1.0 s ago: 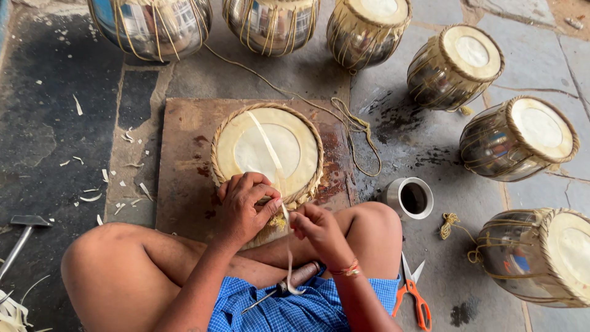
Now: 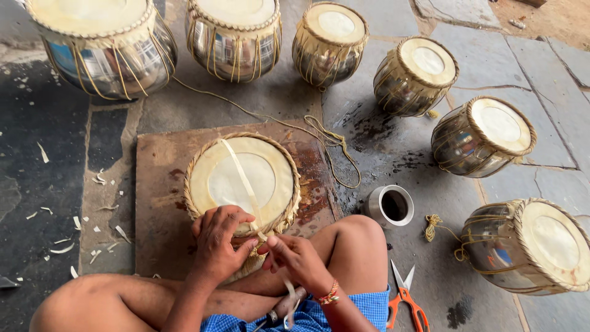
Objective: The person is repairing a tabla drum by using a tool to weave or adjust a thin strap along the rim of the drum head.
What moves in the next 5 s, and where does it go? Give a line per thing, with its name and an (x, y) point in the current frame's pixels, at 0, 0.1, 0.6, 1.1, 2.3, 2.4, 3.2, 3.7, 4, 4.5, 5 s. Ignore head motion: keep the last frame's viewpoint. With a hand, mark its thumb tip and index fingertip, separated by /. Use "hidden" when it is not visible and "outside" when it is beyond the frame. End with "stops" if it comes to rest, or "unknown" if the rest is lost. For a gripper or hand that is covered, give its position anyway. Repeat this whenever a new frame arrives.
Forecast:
wooden-handled metal awl: (280, 310) (280, 310) (280, 310) (280, 310) (379, 228) (386, 217) (259, 180) (247, 176) (250, 184) (306, 231) (309, 249)
left hand: (255, 242)/(251, 219) (254, 243)/(251, 218) (254, 241)/(251, 228) (255, 243)/(252, 231) (258, 246)/(252, 237) (259, 246)/(252, 237) (262, 237)/(253, 230) (261, 235)/(252, 228) (260, 231)/(252, 228) (264, 236)/(255, 230) (267, 238)/(258, 232)
right hand: (274, 240)/(266, 255) (268, 242)/(268, 257) (281, 233)/(271, 250) (293, 254)/(289, 259) (398, 238)/(397, 213) (401, 215)/(405, 191) (270, 162)/(277, 145) (250, 164)/(254, 149) (254, 170)/(262, 156) (326, 245)/(327, 229) (320, 266)/(312, 241)

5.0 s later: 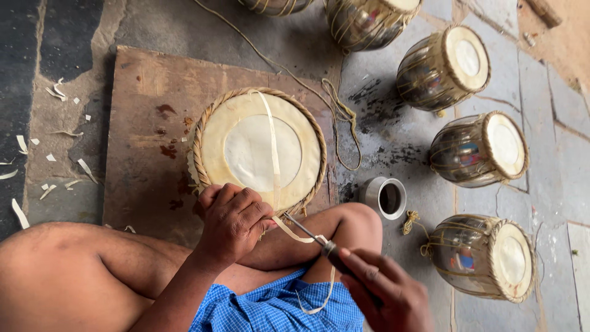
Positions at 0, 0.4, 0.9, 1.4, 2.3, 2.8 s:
wooden-handled metal awl: (336, 255) (339, 249) (327, 270) (312, 269) (292, 263) (303, 271)
left hand: (278, 223)/(271, 215) (276, 225)/(266, 217) (277, 223)/(266, 216) (276, 222)/(265, 215) (273, 220)/(266, 211) (290, 167)/(282, 162)
right hand: (341, 274)/(340, 247) (351, 270)/(344, 243) (329, 286)/(321, 249) (317, 286)/(318, 248) (306, 263)/(288, 238) (321, 271)/(315, 243)

